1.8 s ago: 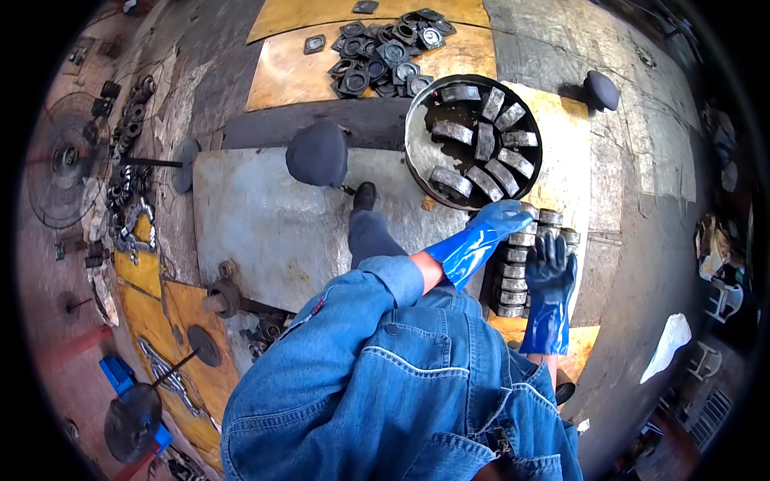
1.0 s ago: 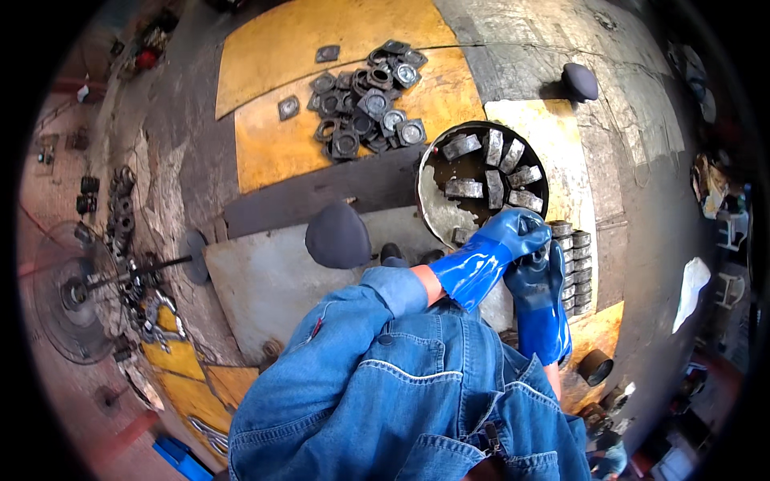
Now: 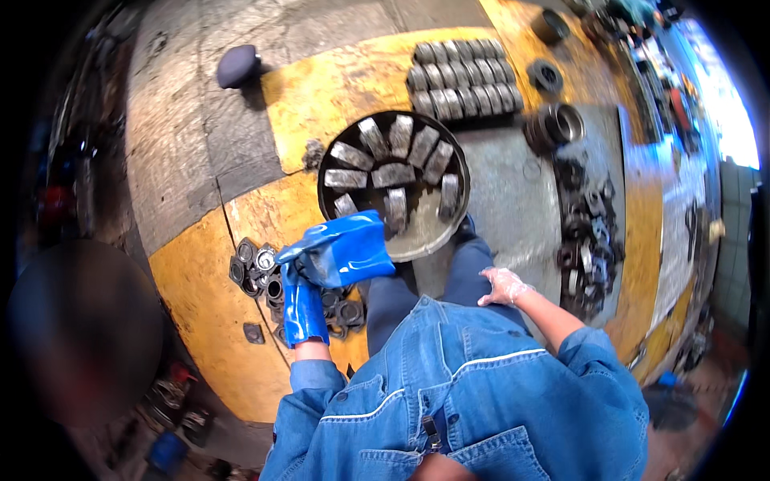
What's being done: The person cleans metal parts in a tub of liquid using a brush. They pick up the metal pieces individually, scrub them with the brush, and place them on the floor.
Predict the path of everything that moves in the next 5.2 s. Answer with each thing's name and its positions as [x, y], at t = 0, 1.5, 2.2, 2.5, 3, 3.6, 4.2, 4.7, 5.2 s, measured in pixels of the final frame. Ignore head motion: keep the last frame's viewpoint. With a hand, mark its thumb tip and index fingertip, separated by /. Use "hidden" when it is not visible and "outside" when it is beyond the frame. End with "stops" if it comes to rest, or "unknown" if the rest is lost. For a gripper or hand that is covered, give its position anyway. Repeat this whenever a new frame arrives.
left hand: [280, 250]/[299, 242] [317, 262]/[324, 258] [342, 238]/[349, 233] [340, 225]/[349, 220] [354, 262]/[360, 254] [358, 238]/[363, 237] [376, 217]/[380, 214] [397, 237]/[403, 227] [392, 224]/[396, 214]
right hand: [482, 305]/[482, 274] [427, 382]/[424, 389] [406, 309]/[403, 315] [448, 247]/[439, 243] [448, 254]/[435, 250] [432, 272]/[419, 261] [388, 244]/[379, 239] [395, 255]/[388, 237] [395, 221]/[388, 222]

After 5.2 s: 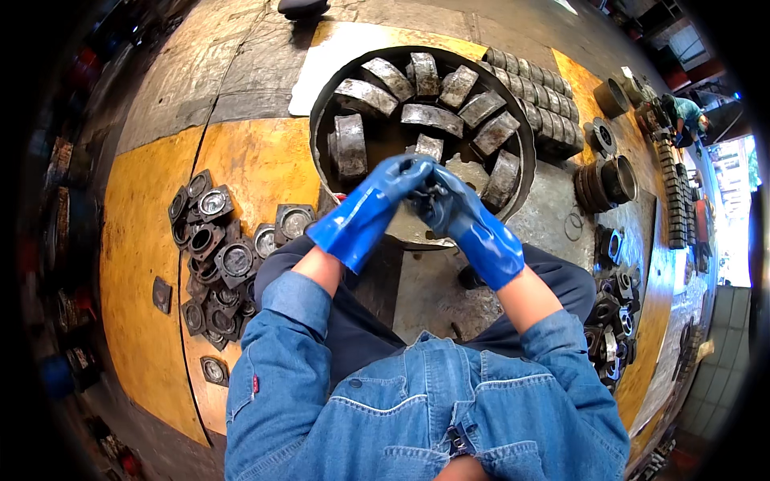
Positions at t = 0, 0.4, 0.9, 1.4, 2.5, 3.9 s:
red-handled brush: [340, 197] [340, 197] [359, 187] [430, 181] [407, 211] [411, 170]
left hand: [424, 164]/[433, 161] [299, 106]/[323, 101] [323, 108]/[345, 104] [337, 113]/[358, 117] [350, 113]/[370, 117] [348, 113]/[369, 119]
right hand: [431, 163]/[416, 166] [375, 223]/[381, 202] [372, 215]/[374, 202] [430, 189]/[427, 181] [411, 213]/[410, 207] [430, 176]/[427, 172]

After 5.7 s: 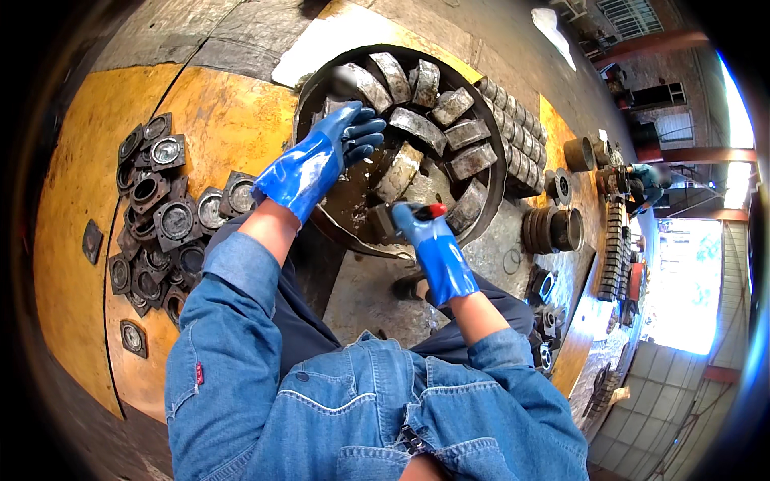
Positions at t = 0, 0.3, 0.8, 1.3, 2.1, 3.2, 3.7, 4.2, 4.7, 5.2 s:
red-handled brush: [404, 215] [409, 221] [491, 200] [467, 226] [462, 223] [422, 227] [453, 182] [505, 154] [426, 196] [449, 176]
left hand: [356, 102]/[371, 114] [382, 161]/[378, 160] [375, 196]/[358, 185] [376, 196]/[360, 187] [379, 197]/[362, 186] [379, 191]/[355, 180] [382, 193]/[362, 181] [379, 196]/[356, 180] stops
right hand: [400, 205]/[397, 213] [406, 221]/[410, 225] [485, 199]/[485, 195] [468, 217]/[468, 215] [463, 229]/[462, 218] [417, 225]/[419, 227] [451, 182]/[451, 175] [500, 149]/[500, 151] [427, 198]/[425, 193] [445, 179]/[445, 174]

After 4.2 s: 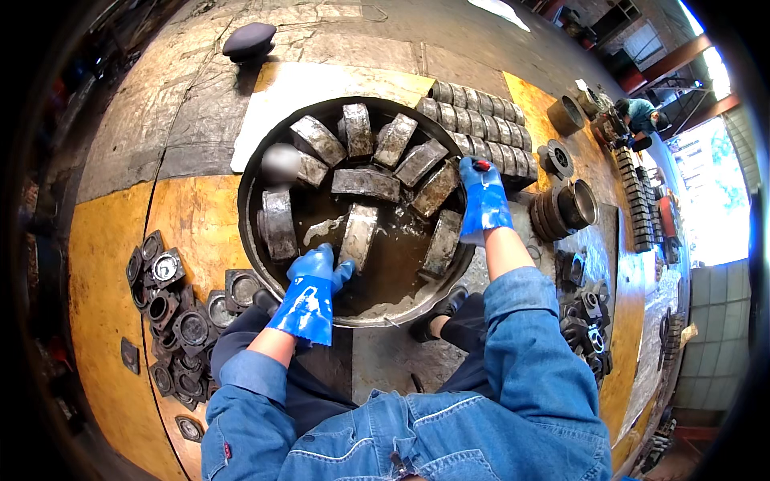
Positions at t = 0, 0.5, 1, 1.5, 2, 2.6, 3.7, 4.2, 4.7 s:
red-handled brush: [467, 165] [402, 242] [410, 220] [462, 168] [402, 236] [403, 194] [400, 245] [404, 194] [343, 185]
right hand: [460, 162]/[460, 163] [403, 244]/[400, 240] [406, 225]/[404, 219] [455, 162]/[456, 167] [403, 229]/[403, 229] [398, 195]/[396, 187] [393, 244]/[394, 239] [395, 193]/[394, 184] [341, 188]/[337, 180]

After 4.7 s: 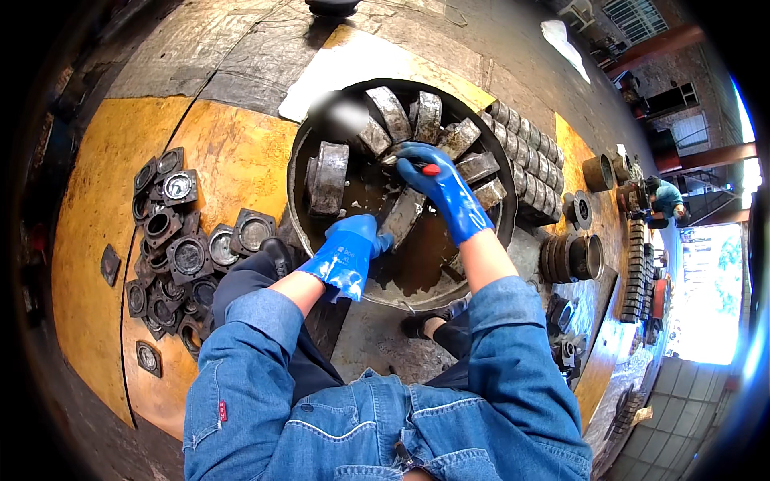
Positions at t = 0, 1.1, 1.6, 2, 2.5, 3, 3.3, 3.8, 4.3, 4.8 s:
red-handled brush: [407, 164] [469, 189] [505, 158] [460, 202] [433, 219] [505, 169] [484, 181] [503, 159] [451, 221] [443, 217]
right hand: [404, 165]/[403, 156] [468, 190]/[471, 180] [500, 154]/[502, 156] [459, 199]/[458, 193] [434, 222]/[436, 221] [502, 168]/[500, 167] [476, 172]/[475, 170] [499, 156]/[500, 158] [446, 210]/[448, 210] [441, 218]/[442, 213]

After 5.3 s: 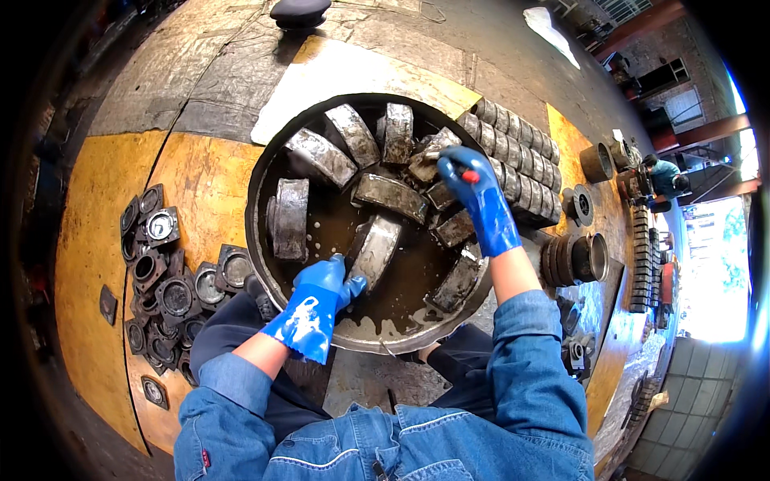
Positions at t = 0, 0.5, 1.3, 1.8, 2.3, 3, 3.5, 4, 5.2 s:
red-handled brush: [446, 164] [454, 159] [431, 182] [415, 266] [456, 205] [460, 139] [340, 236] [343, 205] [327, 276]
left hand: [362, 279]/[335, 265] [364, 281]/[337, 261] [365, 278]/[339, 266] [367, 275]/[345, 265] [368, 277]/[343, 266] [366, 281]/[340, 263] [368, 282]/[347, 277] [224, 183]/[238, 177] [240, 185]/[253, 179]
right hand: [445, 161]/[445, 157] [443, 154]/[443, 150] [431, 174]/[431, 168] [411, 272]/[416, 265] [443, 208]/[443, 204] [458, 137]/[459, 136] [339, 238]/[340, 226] [328, 212]/[326, 199] [317, 284]/[329, 276]

